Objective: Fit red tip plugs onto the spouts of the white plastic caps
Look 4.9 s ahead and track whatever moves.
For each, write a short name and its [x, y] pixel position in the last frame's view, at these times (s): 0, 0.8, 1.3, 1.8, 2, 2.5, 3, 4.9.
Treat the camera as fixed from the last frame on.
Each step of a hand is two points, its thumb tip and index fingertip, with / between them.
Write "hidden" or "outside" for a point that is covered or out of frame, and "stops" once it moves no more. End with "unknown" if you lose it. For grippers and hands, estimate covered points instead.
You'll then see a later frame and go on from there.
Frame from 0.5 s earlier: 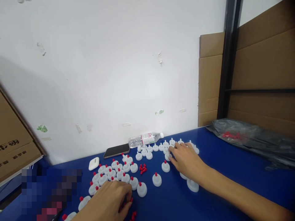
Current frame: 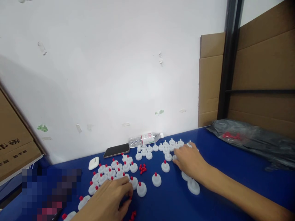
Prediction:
white plastic spout cap: [176, 159] [152, 172] [148, 186] [151, 183] [151, 183] [147, 186] [147, 196] [159, 164]
red tip plug: [134, 194] [139, 184] hidden hidden hidden [140, 187] hidden hidden
left hand: [125, 199]/[130, 203] [137, 189]/[141, 182] [133, 188]/[141, 182] [136, 192]/[143, 185] [135, 190]/[142, 184] [140, 190]/[142, 187] [141, 198]/[140, 204] unknown
right hand: [176, 158]/[177, 158] [154, 177]/[150, 167] [150, 196]/[143, 182] [152, 193]/[143, 181] [152, 192]/[143, 181] [151, 195]/[144, 184] [150, 207]/[143, 194] [161, 165]/[161, 169]

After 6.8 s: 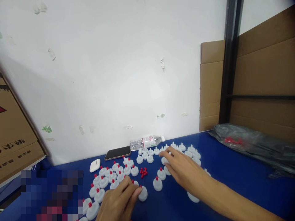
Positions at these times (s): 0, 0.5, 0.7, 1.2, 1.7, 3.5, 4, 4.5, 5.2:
white plastic spout cap: [166, 160] [154, 183] [153, 186] [153, 186] [152, 192] [174, 177] stops
white plastic spout cap: [194, 196] [194, 196] [194, 196] [194, 196] [194, 196] [194, 196] [193, 196] [162, 197] [152, 196]
red tip plug: hidden hidden hidden [143, 189] [143, 194] hidden [173, 171] stops
left hand: [137, 188]/[138, 195] [137, 187]/[142, 182] [139, 193]/[147, 185] [140, 194]/[146, 184] [139, 196]/[146, 191] unknown
right hand: [170, 163]/[162, 159] [155, 191]/[144, 178] [153, 197]/[142, 179] [152, 197]/[142, 175] [154, 200]/[142, 180] [174, 174]/[171, 169] outside/[186, 198] [164, 212]/[145, 183] [156, 208]/[139, 184]

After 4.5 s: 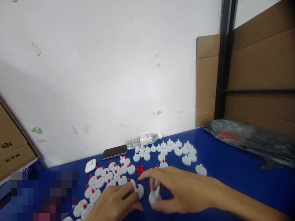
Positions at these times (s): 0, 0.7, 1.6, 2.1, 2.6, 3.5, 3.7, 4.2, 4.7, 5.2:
white plastic spout cap: [155, 197] [146, 196] [145, 192] [150, 199] [151, 205] [167, 149] [169, 152] [174, 165] stops
white plastic spout cap: [187, 160] [187, 160] [187, 160] [187, 160] [187, 160] [187, 160] [187, 160] [187, 160] [187, 160] [178, 149]
red tip plug: hidden hidden hidden [141, 197] [141, 202] hidden hidden hidden [174, 160] [174, 160]
left hand: [142, 201]/[136, 201] [139, 199]/[139, 196] [136, 197]/[142, 190] [142, 200]/[143, 198] [143, 204]/[140, 212] [142, 202]/[136, 219] [142, 202]/outside [143, 200]/[135, 219] [138, 199]/[133, 219] [128, 187]/[123, 214]
right hand: [159, 210]/[140, 182] [151, 206]/[134, 183] [143, 211]/[139, 182] [146, 215]/[149, 197] [144, 213]/[154, 205] [171, 151]/[162, 147] [168, 153]/[169, 155] [169, 155]/[171, 160] [183, 156]/[186, 155] [183, 153]/[180, 151]

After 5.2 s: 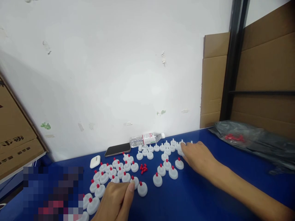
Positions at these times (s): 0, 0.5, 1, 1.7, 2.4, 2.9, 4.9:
white plastic spout cap: [183, 149] [162, 155] [155, 179] [155, 179] [154, 187] [153, 193] [151, 188]
red tip plug: hidden hidden hidden [136, 184] [140, 189] hidden hidden
left hand: [133, 184]/[127, 209] [125, 173]/[141, 207] [134, 179]/[141, 195] [145, 185]/[149, 183] [148, 190]/[149, 185] [147, 199]/[150, 193] unknown
right hand: [188, 153]/[184, 151] [161, 158]/[159, 148] [156, 184]/[149, 174] [157, 184]/[149, 174] [153, 198]/[152, 186] [148, 210]/[150, 186] [153, 195]/[146, 187]

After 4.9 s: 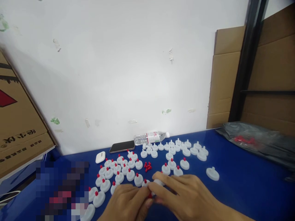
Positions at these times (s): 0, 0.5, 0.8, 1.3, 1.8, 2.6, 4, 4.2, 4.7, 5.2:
white plastic spout cap: [157, 186] [182, 141] [183, 147] [178, 157] stops
white plastic spout cap: [186, 152] [186, 152] [186, 152] [186, 152] [182, 144] [160, 177] [154, 188] [152, 186] [155, 190] [152, 186]
red tip plug: hidden [175, 141] [178, 146] [178, 149] [177, 152] stops
right hand: [160, 193]/[152, 185] [180, 141]/[178, 141] [180, 147]/[180, 147] [183, 143]/[185, 145] [182, 140]/[182, 142] [163, 179]/[158, 179] [161, 194]/[154, 190] [159, 193]/[151, 185] [157, 194]/[148, 177] [158, 187]/[147, 176]

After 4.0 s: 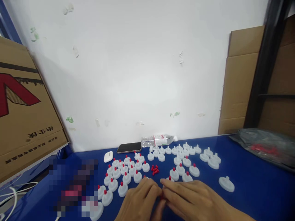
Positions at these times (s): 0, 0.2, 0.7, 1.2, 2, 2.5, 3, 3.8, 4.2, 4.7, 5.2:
white plastic spout cap: [164, 192] [162, 189] [165, 193] [162, 190] [178, 168] [181, 162] [192, 150] [194, 160] stops
white plastic spout cap: [204, 157] [204, 157] [204, 157] [204, 157] [204, 157] [204, 157] [204, 157] [204, 157] [204, 157] [205, 154] [199, 150]
red tip plug: hidden [157, 191] hidden hidden [171, 171] [176, 164] [184, 160] [194, 155] stops
left hand: [158, 197]/[162, 200] [156, 193]/[160, 197] [154, 189]/[155, 202] unknown
right hand: [172, 198]/[164, 194] [170, 197]/[161, 188] [168, 198]/[158, 180] [168, 191]/[157, 178] [178, 168]/[168, 162] [181, 160]/[178, 163] [192, 146]/[192, 149] [205, 153]/[206, 154] [207, 154]/[206, 156] [204, 157]/[206, 159] [210, 155]/[200, 151]

